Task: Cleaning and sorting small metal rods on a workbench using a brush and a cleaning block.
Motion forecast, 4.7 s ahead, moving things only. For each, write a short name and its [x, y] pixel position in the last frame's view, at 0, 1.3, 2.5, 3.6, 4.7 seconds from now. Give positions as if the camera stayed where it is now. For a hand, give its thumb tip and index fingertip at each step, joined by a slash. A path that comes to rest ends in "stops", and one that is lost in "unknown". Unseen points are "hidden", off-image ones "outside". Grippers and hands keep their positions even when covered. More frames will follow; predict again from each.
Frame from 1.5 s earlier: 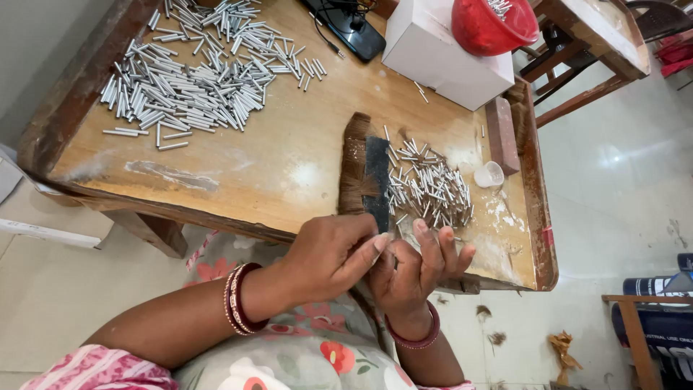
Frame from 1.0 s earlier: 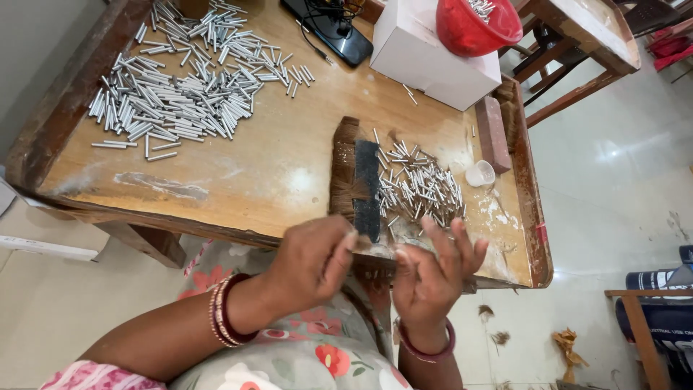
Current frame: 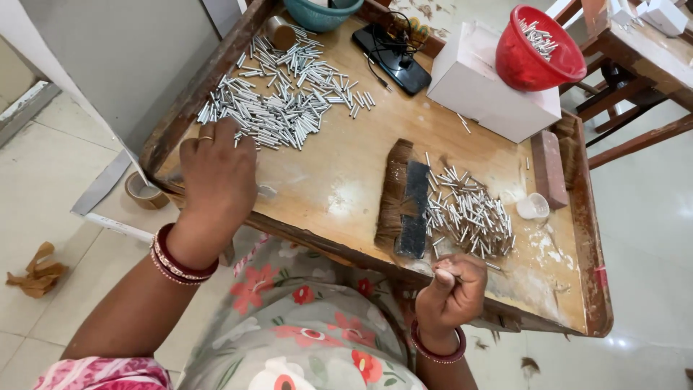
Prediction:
small silver metal tube: hidden [441, 272] [426, 279] hidden hidden
left hand: [248, 159]/[245, 155] [428, 264]/[431, 265] [418, 275]/[423, 276] [406, 251]/[400, 197] [381, 247]/[382, 230]
right hand: [444, 270]/[448, 267] [448, 283]/[460, 281] [426, 281]/[436, 280] [409, 257]/[418, 249] [431, 249]/[434, 247]

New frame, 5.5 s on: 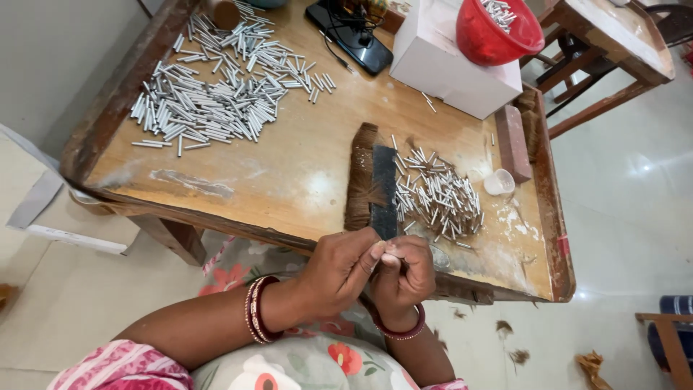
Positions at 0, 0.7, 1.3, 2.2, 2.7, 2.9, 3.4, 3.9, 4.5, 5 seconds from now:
bundle of brown bristles: [361, 179] [361, 179] [361, 179] [361, 179] [361, 179] [361, 179] [361, 179] [369, 173] [366, 161] [367, 170]
small silver metal tube: hidden hidden [409, 247] [410, 259] [410, 266] [408, 265] [401, 243] hidden hidden hidden
left hand: [381, 248]/[373, 254] [221, 132]/[224, 130] [398, 237]/[400, 240] [396, 253]/[399, 253] [400, 258]/[401, 262] [396, 261]/[403, 262] [388, 235]/[390, 219] [357, 239]/[374, 168] [359, 218]/[363, 187] [355, 210]/[381, 116]
right hand: [388, 252]/[391, 250] [425, 253]/[428, 248] [429, 265]/[424, 258] [413, 266]/[427, 265] [411, 264]/[419, 264] [410, 263]/[417, 264] [416, 244]/[417, 247] [397, 215]/[406, 196] [387, 188]/[390, 188] [495, 273]/[515, 261]

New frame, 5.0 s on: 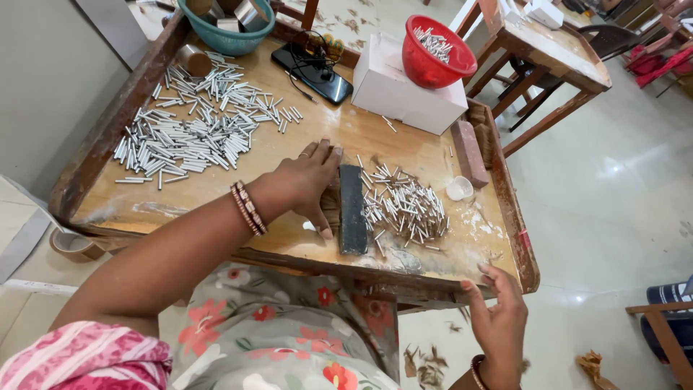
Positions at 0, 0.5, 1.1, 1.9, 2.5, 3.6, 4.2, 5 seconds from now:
bundle of brown bristles: [331, 197] [331, 215] [337, 217] [334, 203] [335, 220] [335, 218] [329, 234] [334, 224]
left hand: [323, 236]/[337, 146] [345, 215]/[332, 170] [334, 257]/[340, 180] [342, 287]/[329, 205] [338, 262]/[332, 185] [323, 210]/[322, 177] [309, 200]/[320, 178] [308, 228]/[324, 193]
right hand: [466, 280]/[483, 266] [440, 248]/[450, 235] [388, 249]/[396, 233] [339, 216]/[341, 212] [414, 293]/[418, 265] [320, 266]/[327, 225] [340, 253]/[346, 217] [328, 265]/[330, 234]

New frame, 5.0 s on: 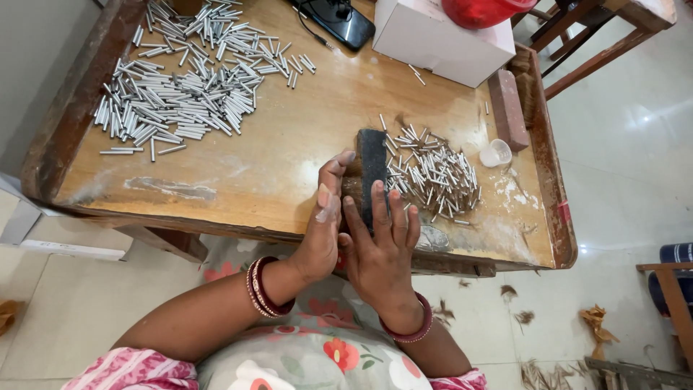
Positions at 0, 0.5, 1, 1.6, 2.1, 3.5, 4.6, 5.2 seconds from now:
left hand: [327, 195]/[344, 152] [292, 159]/[278, 131] [299, 159]/[284, 134] [307, 160]/[296, 137] [310, 167]/[299, 147] [344, 236]/[343, 216] [371, 245]/[364, 253] [194, 133]/[197, 135]
right hand: [346, 234]/[350, 199] [526, 225]/[541, 211] [519, 201]/[529, 191] [507, 181]/[512, 187] [365, 180]/[372, 179] [355, 226]/[360, 221] [373, 249]/[380, 243] [405, 243]/[407, 237]

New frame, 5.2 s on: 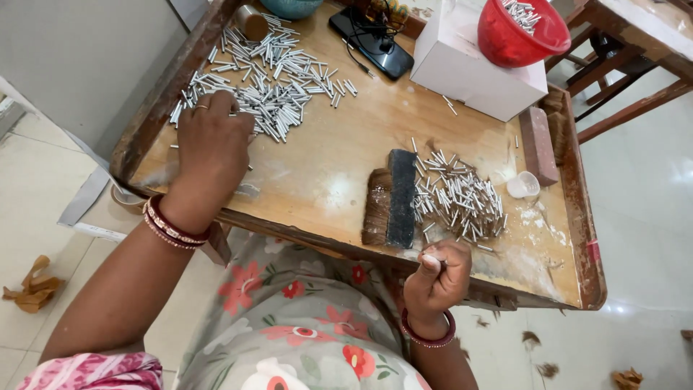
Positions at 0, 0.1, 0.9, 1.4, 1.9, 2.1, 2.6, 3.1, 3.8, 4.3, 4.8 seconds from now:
small silver metal tube: hidden [242, 102] [429, 254] [424, 254] [428, 267] [426, 268] [422, 266] hidden hidden hidden hidden
left hand: [243, 134]/[246, 136] [244, 129]/[244, 125] [415, 241]/[417, 244] [414, 253]/[417, 251] [412, 257]/[413, 260] [415, 258]/[413, 264] [409, 260]/[410, 263] [386, 255]/[384, 178] [360, 206]/[345, 163] [377, 239]/[374, 227] [404, 250]/[392, 250]
right hand: [431, 257]/[432, 252] [432, 258]/[434, 253] [448, 269]/[447, 261] [420, 264]/[432, 260] [427, 269]/[441, 263] [421, 266]/[433, 263] [422, 266]/[431, 269] [431, 231]/[444, 213] [388, 238]/[390, 232] [389, 232]/[393, 228] [415, 256]/[424, 251]

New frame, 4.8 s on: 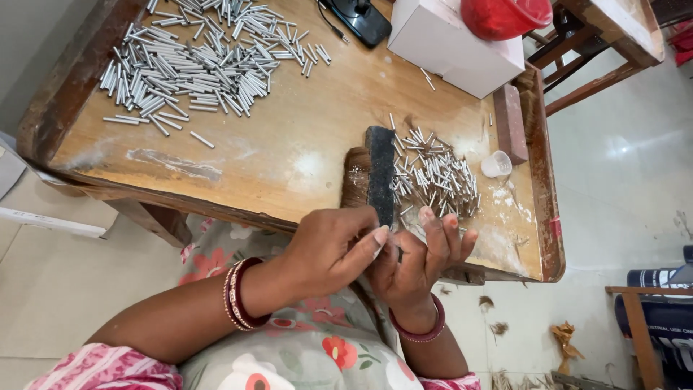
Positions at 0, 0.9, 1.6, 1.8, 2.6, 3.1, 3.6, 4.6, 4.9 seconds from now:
small silver metal tube: hidden hidden [400, 233] [403, 238] [404, 248] [401, 254] hidden hidden hidden
left hand: [380, 237]/[367, 237] [233, 123]/[233, 118] [390, 221]/[392, 223] [390, 225]/[391, 229] [388, 240]/[390, 239] [389, 250]/[390, 250] [369, 211]/[355, 159] [338, 230]/[341, 200] [348, 230]/[346, 220]
right hand: [391, 241]/[398, 236] [420, 243]/[417, 238] [419, 252]/[415, 242] [422, 252]/[420, 242] [409, 254]/[422, 254] [404, 251]/[411, 254] [421, 204]/[434, 195] [356, 224]/[359, 222] [360, 223]/[366, 218]

